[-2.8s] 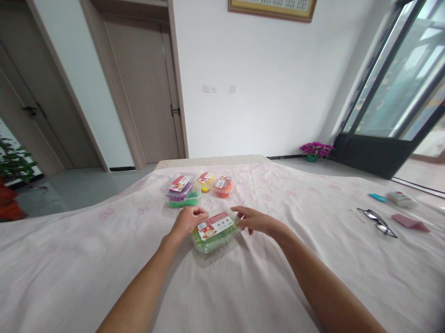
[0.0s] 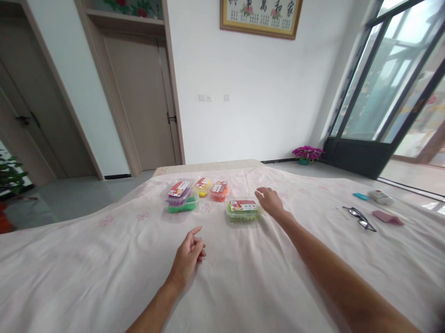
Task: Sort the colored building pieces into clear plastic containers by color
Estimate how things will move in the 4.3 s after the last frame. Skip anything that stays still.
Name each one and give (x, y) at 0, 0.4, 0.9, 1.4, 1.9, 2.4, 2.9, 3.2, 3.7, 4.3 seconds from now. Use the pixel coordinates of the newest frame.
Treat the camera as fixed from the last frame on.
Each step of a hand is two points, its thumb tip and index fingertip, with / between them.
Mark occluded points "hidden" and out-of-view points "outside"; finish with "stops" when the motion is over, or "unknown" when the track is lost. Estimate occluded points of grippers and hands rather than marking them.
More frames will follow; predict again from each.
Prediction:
labeled container of light green pieces: (243, 210) (249, 207) (271, 200) (276, 199) stops
labeled container of orange pieces: (219, 191) (219, 191) (219, 191) (219, 190) (231, 187) (259, 189) stops
left hand: (204, 240)/(202, 229) (211, 249)/(212, 245) (211, 253)/(217, 253) stops
right hand: (252, 194)/(252, 194) (243, 215)/(228, 206) (271, 208)/(259, 198) (227, 200)/(223, 189) (228, 195)/(228, 192) (244, 195)/(248, 195) unknown

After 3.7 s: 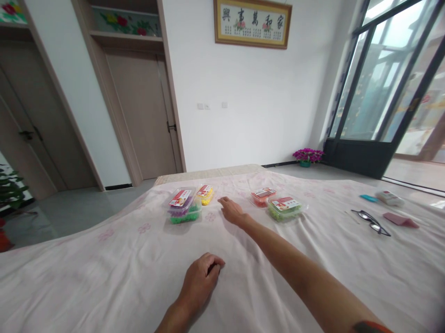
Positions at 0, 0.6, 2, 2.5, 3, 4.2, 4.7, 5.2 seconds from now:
labeled container of yellow pieces: (205, 194) (208, 195) (239, 200) stops
labeled container of purple pieces: (181, 202) (181, 202) (181, 202) (184, 200) (223, 219) (253, 213) stops
unlabeled clear plastic container: (185, 215) (185, 215) (185, 215) (185, 215) (185, 215) (185, 215) (188, 214) (209, 216)
bunch of green snowflake pieces: (185, 216) (185, 216) (185, 216) (185, 216) (185, 216) (185, 216) (186, 214) (210, 216)
left hand: (217, 266)/(224, 268) (216, 266)/(224, 267) (216, 267)/(224, 268) (216, 267)/(224, 267) (217, 266)/(224, 267) (199, 233)/(199, 217) (200, 218)/(203, 210) (211, 217)/(210, 218)
right hand: (224, 209)/(219, 202) (220, 206)/(214, 205) (198, 212)/(195, 197) (184, 214)/(183, 209) (218, 232)/(214, 231) (234, 243)/(237, 249) stops

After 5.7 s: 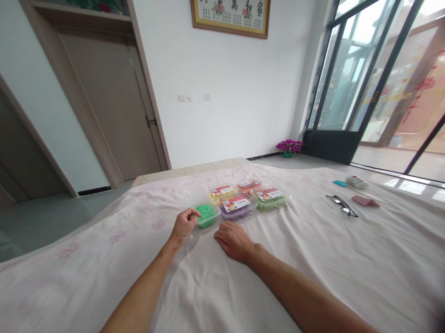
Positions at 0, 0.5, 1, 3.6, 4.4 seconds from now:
left hand: (197, 219)/(199, 218) (179, 215)/(180, 209) (162, 245)/(164, 235) (91, 264)/(88, 258) (127, 259)/(126, 249)
right hand: (218, 238)/(219, 243) (218, 238)/(220, 243) (219, 238)/(220, 242) (256, 240)/(250, 238) (245, 242)/(243, 245)

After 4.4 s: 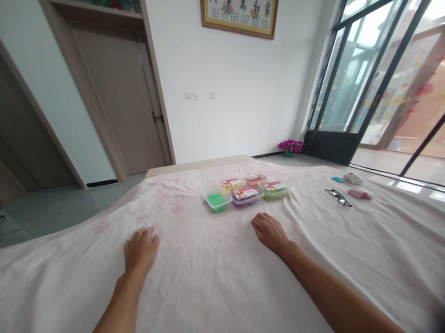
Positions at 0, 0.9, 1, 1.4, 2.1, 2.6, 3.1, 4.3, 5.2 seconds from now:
unlabeled clear plastic container: (217, 200) (217, 200) (216, 200) (198, 228) (197, 228) (196, 229) (198, 231) (200, 227) (201, 227)
bunch of green snowflake pieces: (217, 201) (215, 201) (215, 201) (198, 227) (196, 230) (195, 228) (196, 231) (200, 232) (202, 231)
left hand: (154, 235)/(152, 228) (156, 235)/(155, 227) (156, 235)/(155, 227) (161, 228)/(163, 224) (181, 223)/(179, 212) (181, 221)/(176, 209) (176, 220)/(179, 210) (199, 225)/(180, 205) (199, 230)/(181, 207)
right hand: (255, 223)/(253, 227) (221, 207)/(216, 201) (220, 209)/(216, 204) (205, 240)/(200, 233) (212, 221)/(202, 214) (212, 222)/(205, 214) (215, 220)/(206, 212) (201, 225)/(199, 221) (205, 220)/(202, 226)

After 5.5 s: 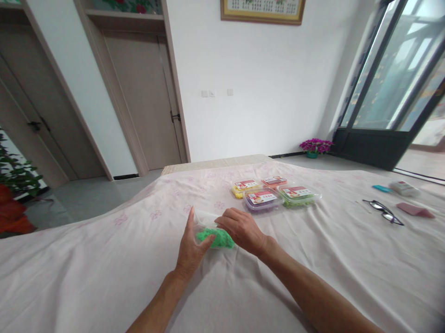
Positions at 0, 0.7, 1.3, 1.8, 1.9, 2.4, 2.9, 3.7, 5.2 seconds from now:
unlabeled clear plastic container: (213, 233) (208, 230) (205, 238) (207, 244) (207, 245) (211, 234) (206, 231) (199, 227) (194, 227)
bunch of green snowflake pieces: (214, 238) (209, 233) (205, 241) (206, 243) (207, 243) (211, 237) (212, 238) (216, 241) (216, 241)
left hand: (211, 236)/(193, 209) (194, 222)/(183, 208) (195, 221)/(193, 215) unknown
right hand: (218, 226)/(217, 228) (226, 221)/(220, 217) (218, 232)/(211, 224) (227, 227)/(219, 219) (226, 226)/(219, 220) (230, 223)/(224, 218) (232, 221)/(226, 214) (228, 230)/(224, 212) (237, 211)/(232, 216)

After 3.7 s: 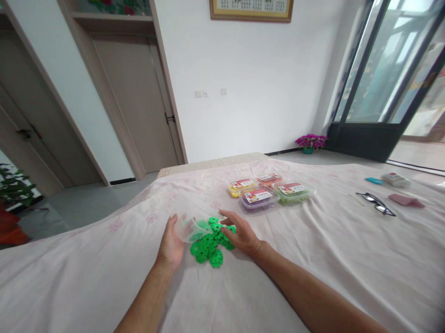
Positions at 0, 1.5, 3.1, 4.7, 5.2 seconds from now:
unlabeled clear plastic container: (194, 228) (188, 229) (204, 225) hidden hidden
right hand: (223, 230)/(219, 212) (232, 211)/(228, 216) (228, 209)/(216, 213) (258, 199)/(255, 192) (268, 197)/(265, 193)

